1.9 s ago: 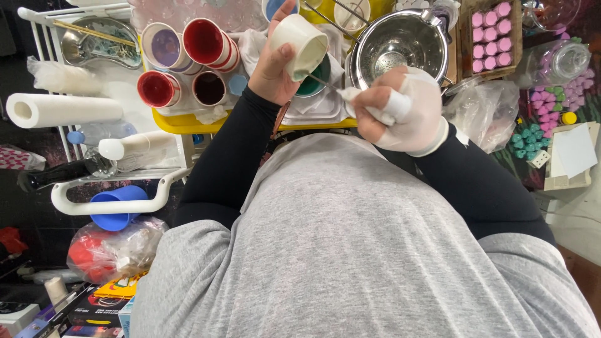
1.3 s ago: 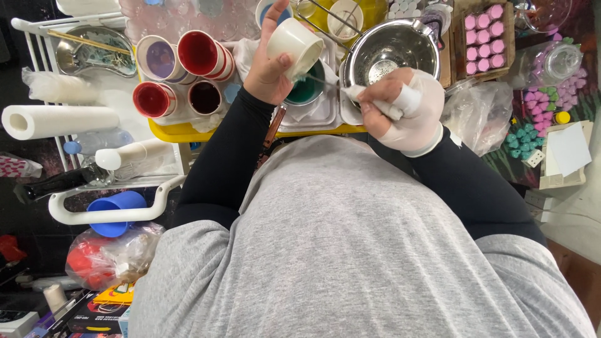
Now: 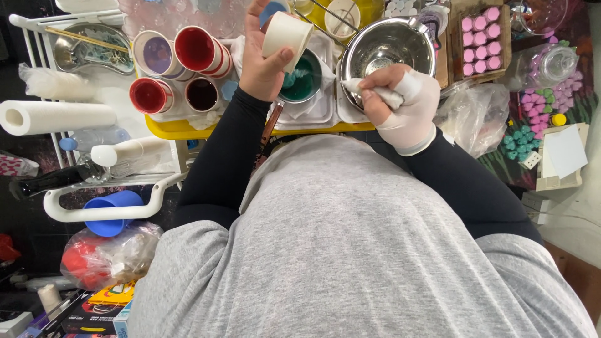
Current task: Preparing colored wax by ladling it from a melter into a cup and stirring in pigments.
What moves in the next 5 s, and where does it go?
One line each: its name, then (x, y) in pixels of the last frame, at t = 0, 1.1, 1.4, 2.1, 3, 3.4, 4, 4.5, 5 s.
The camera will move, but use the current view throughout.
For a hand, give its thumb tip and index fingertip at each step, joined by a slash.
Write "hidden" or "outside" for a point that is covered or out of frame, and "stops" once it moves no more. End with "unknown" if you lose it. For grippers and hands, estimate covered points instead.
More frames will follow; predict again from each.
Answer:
white paper cup: (286, 41) (282, 42) (287, 46) (288, 54) (296, 61) (297, 62) (304, 67) stops
thin metal spatula with white wrapped handle: (349, 84) (354, 76) (349, 83) (336, 87) (338, 71) (331, 81) (345, 74) (351, 73) (353, 77)
left hand: (288, 52)/outside (268, 35)/(268, 3) (267, 35)/(278, 9) (254, 31)/(293, 27) (263, 28)/(305, 38) (269, 27)/(310, 40) (285, 36)/(316, 49) (290, 41)/(315, 53) (289, 41)/(310, 49)
right hand: (365, 90)/(368, 89) (375, 78)/(374, 78) (372, 87)/(369, 86) (350, 96)/(345, 92) (351, 88)/(347, 84) (350, 91)/(345, 86) (359, 94)/(350, 85) (367, 85)/(361, 77) (368, 85)/(364, 80)

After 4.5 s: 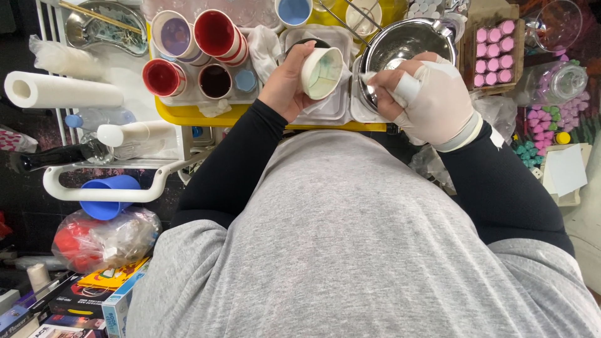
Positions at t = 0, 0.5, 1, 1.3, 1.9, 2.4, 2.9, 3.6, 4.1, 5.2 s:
white paper cup: (321, 73) (319, 72) (316, 71) (315, 69) (308, 59) (307, 60) (308, 69) (312, 70) (310, 69) (296, 60)
thin metal spatula with white wrapped handle: (365, 78) (366, 82) (369, 74) (360, 85) (347, 78) (347, 91) (363, 76) (371, 82) (365, 86) (343, 92)
left hand: (308, 42)/(329, 57) (306, 43)/(326, 52) (301, 42)/(324, 51) (298, 42)/(320, 48) (279, 40)/(303, 31) (279, 37)/(304, 34) (286, 43)/(304, 41) (292, 44)/(306, 47) (286, 45)/(308, 42) (262, 46)/(288, 23)
right hand: (380, 91)/(375, 82) (381, 90)/(378, 85) (381, 85)/(382, 82) (376, 92)/(375, 88) (358, 103)/(353, 92) (361, 103)/(359, 96) (377, 90)/(376, 83) (384, 95)/(384, 90) (379, 98)/(380, 92) (356, 103)/(357, 95)

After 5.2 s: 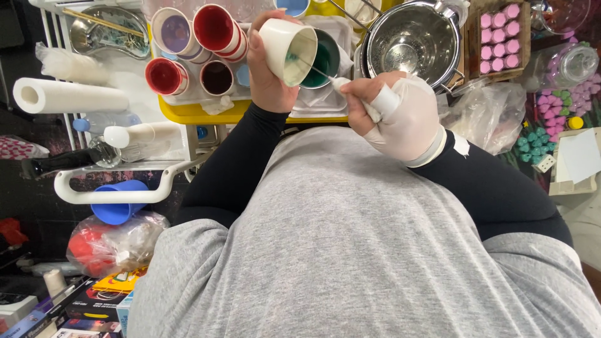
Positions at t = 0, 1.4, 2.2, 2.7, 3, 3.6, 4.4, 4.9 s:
white paper cup: (288, 52) (313, 43) (312, 37) (308, 31) (284, 29) (295, 34) (297, 44) (299, 44)
thin metal spatula with white wrapped handle: (337, 83) (349, 75) (348, 76) (350, 80) (355, 83) (315, 85) (319, 108) (321, 110)
left hand: (252, 39)/(278, 14) (279, 23)/(311, 13) (288, 21)/(313, 9) (276, 8)/outside (244, 3)/outside (253, 9)/(288, 4) (260, 15)/(294, 15) (263, 13)/(295, 14)
right hand: (352, 93)/(351, 85) (361, 95)/(355, 84) (356, 97)/(352, 86) (359, 96)/(356, 87) (374, 93)/(372, 89) (327, 105)/(316, 90) (345, 116)/(329, 112) (353, 102)/(349, 101)

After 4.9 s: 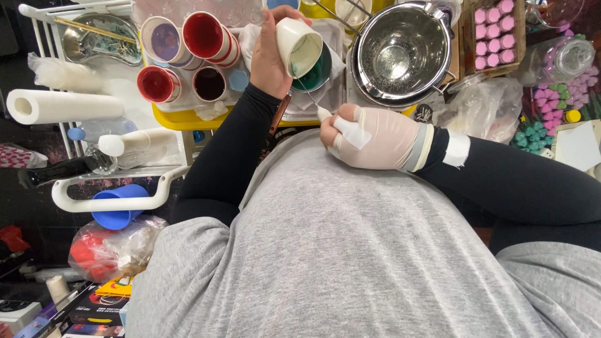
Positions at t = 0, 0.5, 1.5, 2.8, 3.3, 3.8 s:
white paper cup: (299, 47) (295, 49) (300, 43) (277, 40) (278, 67) (280, 61)
thin metal spatula with white wrapped handle: (322, 113) (326, 115) (338, 87) (348, 75) (355, 68) (334, 87)
left hand: (262, 16)/(294, 17) (259, 19)/(290, 20) (273, 12)/(298, 19) (233, 11)/(279, 6) (237, 32)/(276, 28) (253, 34)/(276, 29)
right hand: (355, 104)/(351, 102) (356, 100)/(358, 105) (350, 106)/(345, 96) (355, 85)/(353, 78) (360, 78)/(363, 71) (356, 90)/(359, 87)

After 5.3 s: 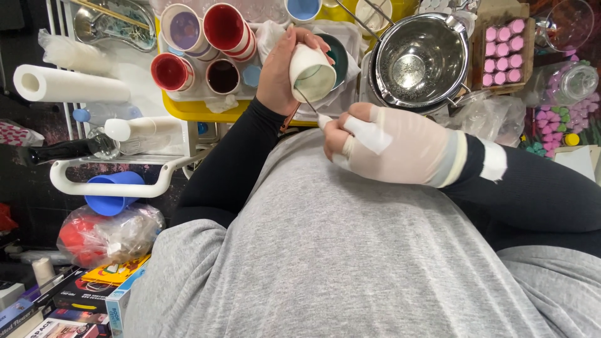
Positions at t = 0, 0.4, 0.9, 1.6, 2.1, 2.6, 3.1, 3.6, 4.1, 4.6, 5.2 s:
white paper cup: (312, 72) (314, 72) (313, 66) (312, 50) (312, 51) (312, 50) (303, 47) (307, 52) (309, 47) stops
thin metal spatula with white wrapped handle: (322, 119) (336, 109) (343, 104) (358, 74) (350, 85) (349, 79) (353, 87) (368, 71) (349, 80) (343, 68) (350, 65)
left hand: (287, 31)/(312, 47) (292, 30)/(315, 47) (287, 24)/(313, 40) (292, 17)/(316, 27) (299, 18)/(318, 29) (300, 17)/(316, 30) (275, 11)/(303, 22) (291, 31)/(310, 27) (295, 17)/(314, 25) (293, 12)/(311, 24) (290, 16)/(307, 19)
right hand: (353, 109)/(350, 121) (369, 103)/(358, 101) (369, 128)/(348, 115) (365, 87)/(366, 81) (355, 96)/(358, 92) (351, 92)/(353, 86) (359, 94)/(364, 93) (387, 68)/(389, 76) (355, 90)/(360, 86) (343, 84)/(347, 78) (357, 79)/(361, 74)

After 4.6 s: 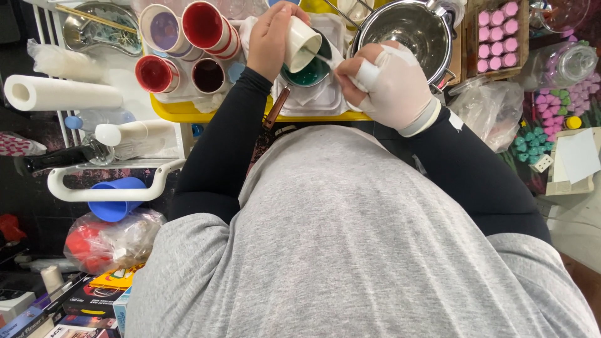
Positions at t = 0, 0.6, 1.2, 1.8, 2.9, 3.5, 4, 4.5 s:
white paper cup: (300, 44) (300, 42) (298, 53) (293, 61) (297, 58) stops
thin metal spatula with white wrapped handle: (336, 64) (344, 60) (341, 59) (330, 81) (329, 89) (342, 73) (335, 81) (333, 90)
left hand: (284, 8)/(302, 19) (280, 12)/(298, 14) (284, 24)/(300, 27) (283, 28)/(306, 39) (279, 29)/(297, 31) (279, 33)/(298, 35) (284, 33)/(302, 35) (284, 34)/(302, 37)
right hand: (337, 80)/(341, 73) (351, 74)/(355, 69) (347, 78)/(348, 72) (338, 96)/(340, 87) (335, 98)/(339, 95) (345, 91)/(348, 87) (342, 95)/(345, 91) (342, 100)/(345, 95)

